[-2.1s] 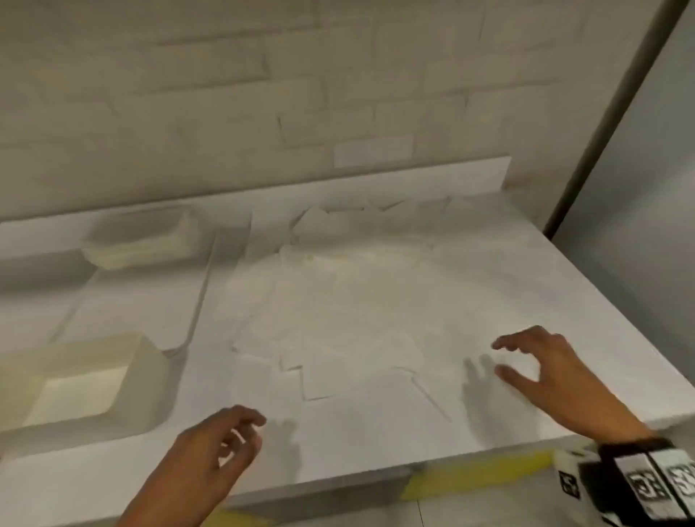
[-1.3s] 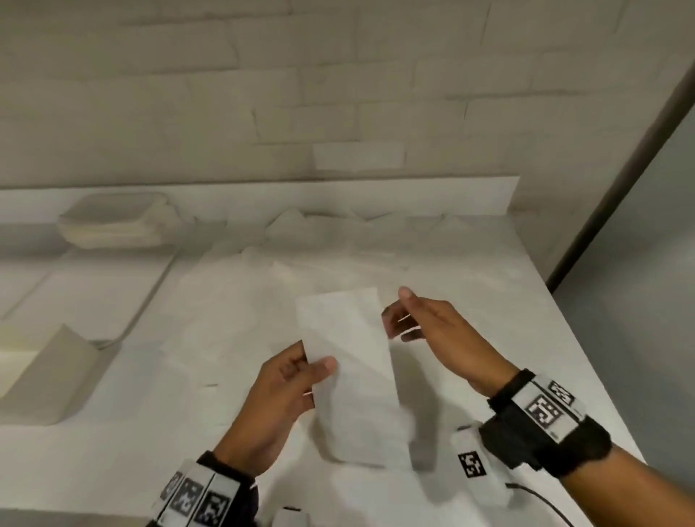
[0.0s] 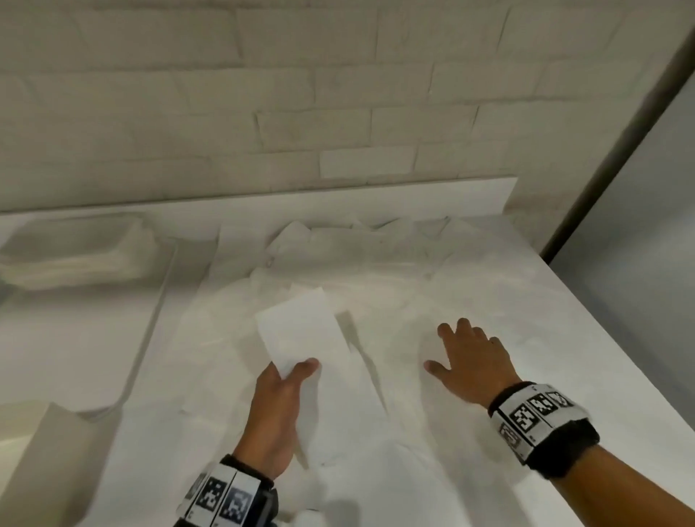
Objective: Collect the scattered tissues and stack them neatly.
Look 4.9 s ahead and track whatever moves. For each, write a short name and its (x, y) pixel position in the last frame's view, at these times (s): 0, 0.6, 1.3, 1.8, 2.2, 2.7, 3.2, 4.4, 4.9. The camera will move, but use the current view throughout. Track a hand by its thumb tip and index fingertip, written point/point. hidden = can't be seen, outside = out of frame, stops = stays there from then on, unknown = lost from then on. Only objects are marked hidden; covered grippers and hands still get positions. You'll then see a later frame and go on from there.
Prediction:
white paper tissues: (320, 375) (326, 410) (389, 437) (365, 356) (362, 418) outside outside outside outside
white paper tissues: hidden hidden hidden hidden hidden hidden hidden (309, 366) (333, 306)
left hand: (317, 363)/(317, 355) (317, 395)/(320, 375) (374, 428)/(374, 398) (352, 404)/(342, 357) (358, 448)/(361, 420) outside outside (286, 424)/(258, 326) (373, 324)/(351, 288)
right hand: (423, 353)/(442, 333) (477, 315)/(485, 325) (420, 383)/(392, 395) (393, 376)/(383, 341) (377, 443)/(365, 401) (37, 445)/(14, 414) outside (311, 333)/(306, 334) (324, 265)/(323, 265)

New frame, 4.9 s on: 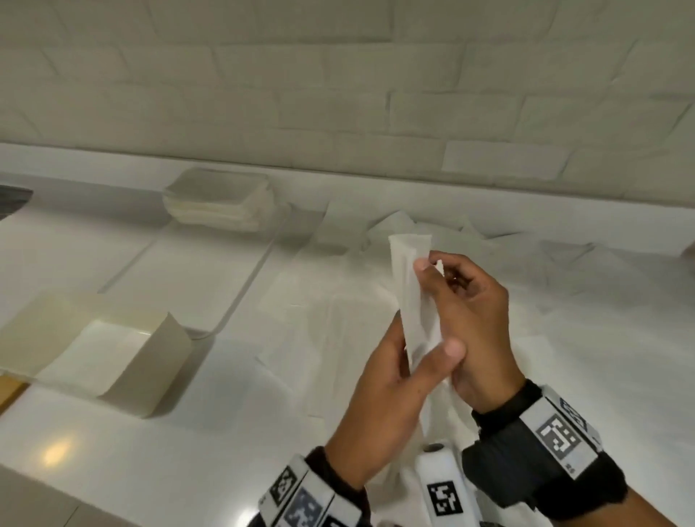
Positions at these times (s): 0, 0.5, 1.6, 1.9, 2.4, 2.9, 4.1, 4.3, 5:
white paper tissues: (418, 310) (328, 290) (310, 427) (319, 427) (293, 387) (250, 401) (216, 407) (153, 337) (193, 349)
left hand: (460, 345)/(444, 296) (337, 317)/(348, 318) (291, 401)/(305, 392) (301, 402)/(316, 386) (284, 361)/(290, 351) (246, 373)/(256, 353) (195, 384)/(200, 345) (126, 334)/(136, 300) (184, 378)/(183, 346)
right hand: (420, 263)/(419, 262) (367, 232)/(363, 236) (433, 332)/(434, 303) (446, 310)/(438, 304) (347, 340)/(350, 351) (394, 331)/(393, 329) (232, 377)/(224, 340) (173, 355)/(176, 295) (209, 379)/(193, 343)

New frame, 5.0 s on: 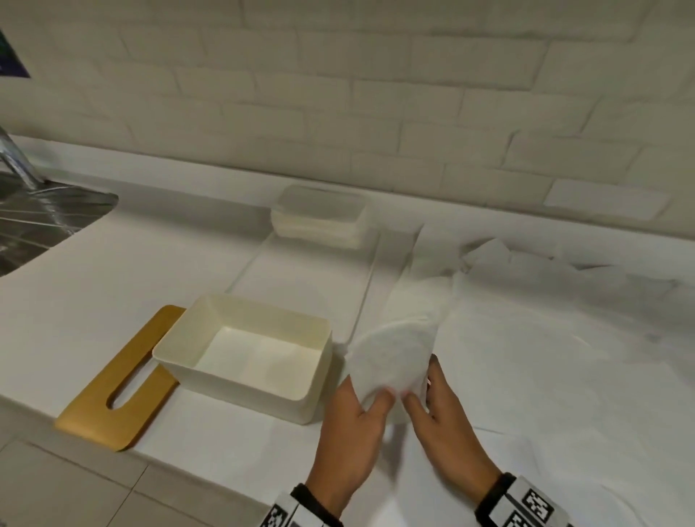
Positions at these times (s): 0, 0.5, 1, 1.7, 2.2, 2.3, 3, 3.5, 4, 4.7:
white paper tissues: (393, 359) (253, 314) (260, 357) hidden hidden hidden hidden hidden hidden (260, 361)
white paper tissues: hidden hidden hidden hidden hidden hidden outside (606, 374) (560, 398) (575, 374)
left hand: (387, 386)/(394, 356) (215, 307)/(213, 285) (215, 352)/(203, 299) (653, 433)/(639, 401) outside/(633, 376) (684, 404)/(618, 355) (692, 359)/(675, 269) (602, 348)/(609, 346) (554, 371)/(552, 367) (567, 361)/(578, 341)
right hand: (402, 388)/(398, 353) (294, 311)/(273, 279) (285, 335)/(252, 310) outside/(688, 378) outside outside outside (684, 356)/(689, 353) outside outside

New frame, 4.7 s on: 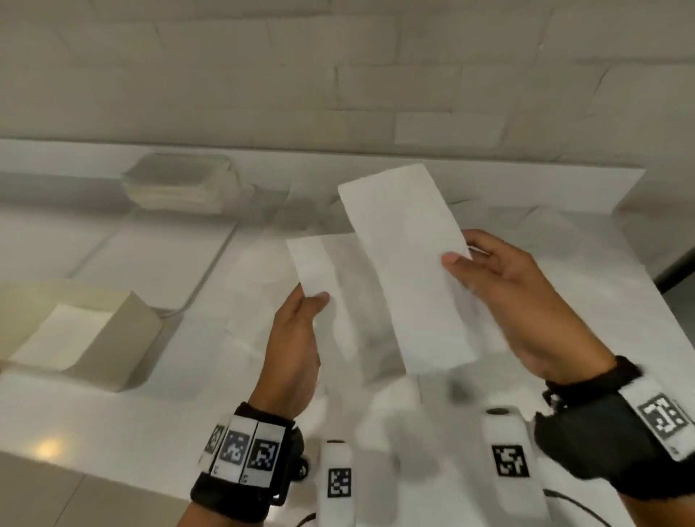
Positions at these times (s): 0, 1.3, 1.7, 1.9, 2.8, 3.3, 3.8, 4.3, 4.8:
white paper tissues: (342, 310) (115, 286) (153, 321) outside (10, 339) stops
white paper tissues: hidden hidden hidden hidden hidden hidden outside (489, 348) (438, 370)
left hand: (324, 298)/(338, 277) (118, 316)/(122, 280) (128, 335)/(135, 307) outside (14, 304)/(24, 283) (505, 461)/(529, 441) outside/(668, 471) (491, 326)/(491, 315) (419, 315)/(427, 315)
right hand: (447, 255)/(433, 241) (131, 305)/(137, 270) (185, 355)/(166, 324) (88, 312)/(67, 284) (147, 281)/(128, 257) (626, 509)/(636, 471) (686, 526)/(679, 513) (591, 474)/(567, 399) (687, 427)/(683, 411)

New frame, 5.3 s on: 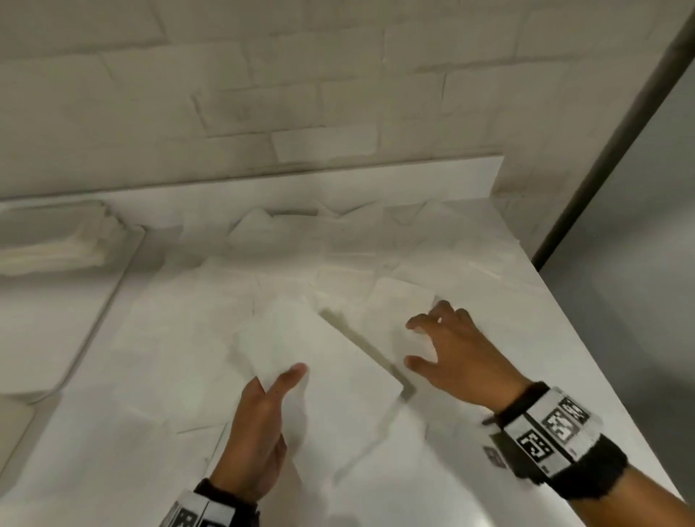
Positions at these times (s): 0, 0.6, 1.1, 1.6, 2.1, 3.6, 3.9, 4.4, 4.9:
white paper tissues: (320, 386) (299, 410) (177, 447) (69, 472) outside outside outside stops
white paper tissues: hidden hidden hidden hidden hidden (219, 370) (219, 370) (263, 353) (220, 364)
left hand: (306, 369)/(306, 354) (286, 379)/(295, 371) (79, 394)/(172, 374) (36, 435)/(60, 406) outside outside outside (225, 419)/(229, 391) (153, 345)/(171, 370)
right hand: (404, 358)/(406, 326) (380, 360)/(350, 342) (161, 453)/(184, 375) (40, 444)/(55, 431) (16, 407)/outside (220, 363)/(226, 341) (270, 361)/(270, 364) (272, 337)/(264, 332) (232, 320)/(202, 338)

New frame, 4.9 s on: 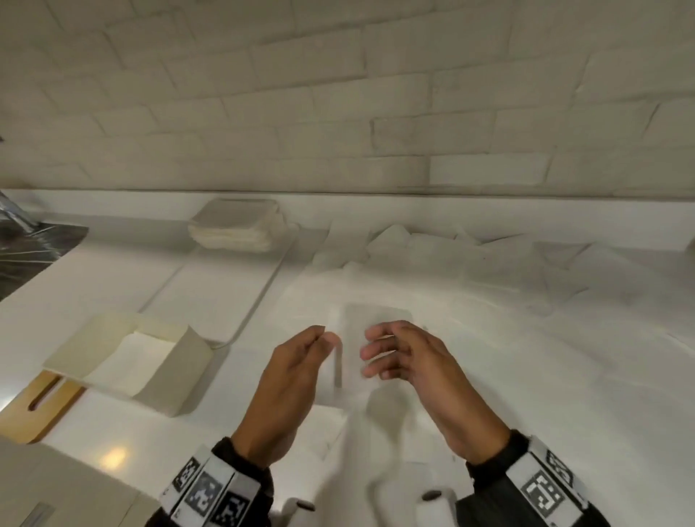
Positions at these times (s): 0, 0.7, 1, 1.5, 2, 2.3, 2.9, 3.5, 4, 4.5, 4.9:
white paper tissues: (369, 364) (197, 334) (165, 327) (118, 343) (127, 359) (156, 370) (128, 361) stops
white paper tissues: hidden hidden hidden hidden hidden hidden (303, 376) (454, 339) (422, 384) (340, 440) (238, 408)
white paper tissue: hidden hidden hidden hidden hidden hidden hidden (297, 365) (275, 370) hidden hidden
left hand: (332, 333)/(336, 358) (145, 310)/(174, 295) (96, 312)/(114, 300) (76, 331)/(86, 318) (96, 344)/(115, 318) (107, 345)/(131, 320) (197, 393)/(228, 358) (321, 394)/(303, 397) (274, 349)/(279, 338) (327, 350)/(333, 368) (220, 350)/(219, 329)
right hand: (395, 329)/(367, 338) (217, 356)/(223, 351) (189, 348)/(208, 314) (135, 342)/(131, 300) (135, 341)/(126, 320) (169, 321)/(156, 305) (311, 360)/(306, 357) (495, 320)/(510, 325) (419, 373)/(404, 369) (327, 411)/(340, 380) (207, 396)/(250, 345)

